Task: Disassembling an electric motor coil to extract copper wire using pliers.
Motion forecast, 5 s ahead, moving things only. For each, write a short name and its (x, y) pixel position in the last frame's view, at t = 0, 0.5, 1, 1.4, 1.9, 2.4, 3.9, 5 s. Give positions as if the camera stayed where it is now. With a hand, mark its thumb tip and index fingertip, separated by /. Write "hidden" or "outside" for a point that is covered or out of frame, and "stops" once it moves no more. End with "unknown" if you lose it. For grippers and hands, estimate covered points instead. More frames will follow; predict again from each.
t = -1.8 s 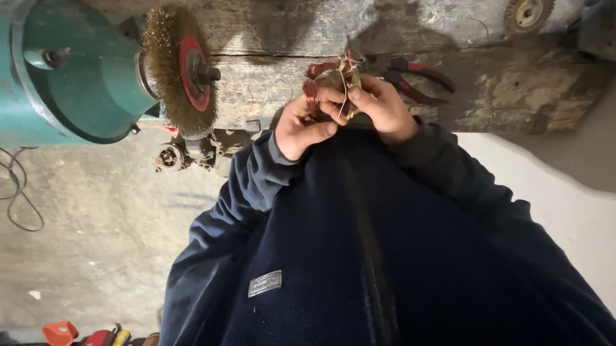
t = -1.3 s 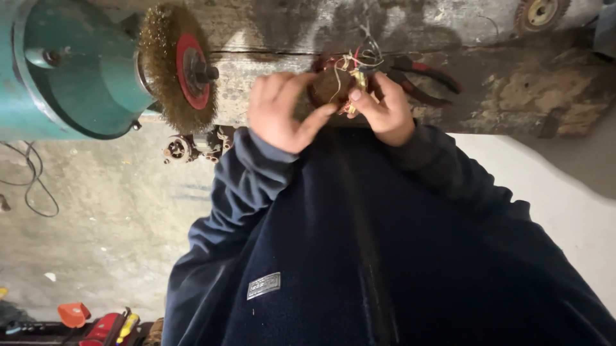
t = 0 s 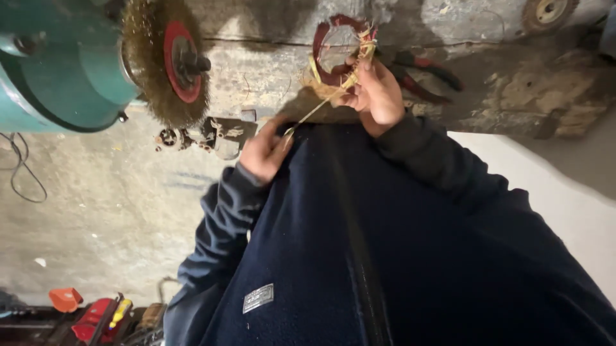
copper wire coil with yellow wrap and binding string: (343, 53) (369, 39) (346, 45) (323, 65) (331, 91) (326, 105) (319, 98) (331, 94)
left hand: (290, 138)/(294, 120) (314, 101)/(303, 113) (260, 116)/(262, 95) (333, 97)/(322, 72) (333, 122)/(327, 105) (325, 139)/(331, 114) (340, 134)/(330, 106) (339, 134)/(338, 110)
right hand: (370, 62)/(352, 57) (391, 56)/(363, 45) (380, 50)/(365, 48) (353, 77)/(347, 82) (348, 108)/(350, 94) (345, 126)/(340, 119) (350, 106)/(353, 100) (348, 116)/(354, 112)

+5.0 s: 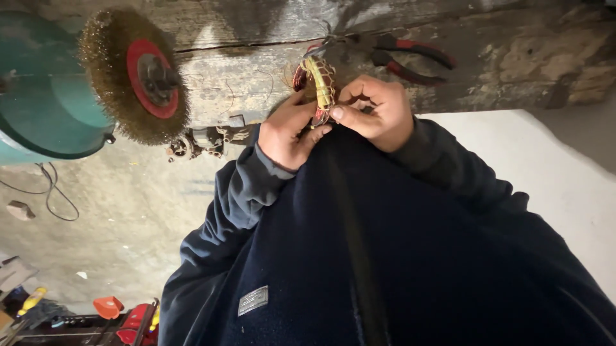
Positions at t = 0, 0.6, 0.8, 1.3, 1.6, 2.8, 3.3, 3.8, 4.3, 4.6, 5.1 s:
copper wire coil with yellow wrap and binding string: (316, 88) (311, 95) (313, 103) (319, 111) (315, 105) (324, 104) (324, 106) (328, 108) stops
pliers with red and black handles: (397, 55) (397, 55) (397, 55) (397, 55) (391, 56) (365, 88) (370, 96) (369, 102) (397, 64) (403, 41) (403, 41)
left hand: (328, 129)/(325, 104) (330, 132)/(322, 104) (332, 143)/(323, 117) (331, 135)/(333, 74) (328, 126)/(326, 81) (340, 126)/(328, 75) (339, 130)/(329, 79) (348, 134)/(326, 84) (347, 137)/(326, 85) (345, 140)/(326, 84) (343, 141)/(328, 84)
right hand: (336, 109)/(343, 104) (332, 103)/(335, 94) (331, 103)/(337, 92) (332, 104)/(331, 94) (377, 67)/(397, 36) (389, 74)/(385, 64) (382, 94)/(387, 80) (375, 90)/(386, 70) (401, 82)/(399, 53) (347, 104)/(340, 91) (349, 108)/(344, 96)

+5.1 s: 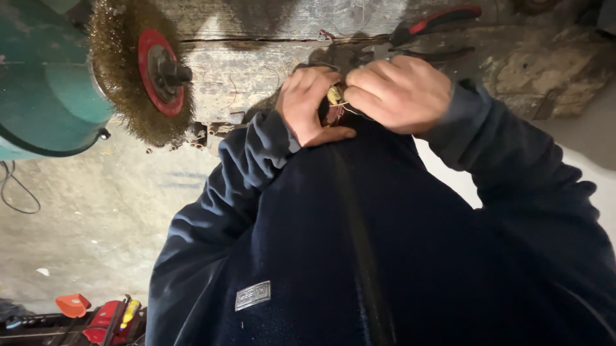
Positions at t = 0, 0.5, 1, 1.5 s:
right hand: (359, 101)/(354, 88) (384, 50)/(386, 46) (372, 102)/(372, 96) (367, 106)/(356, 77)

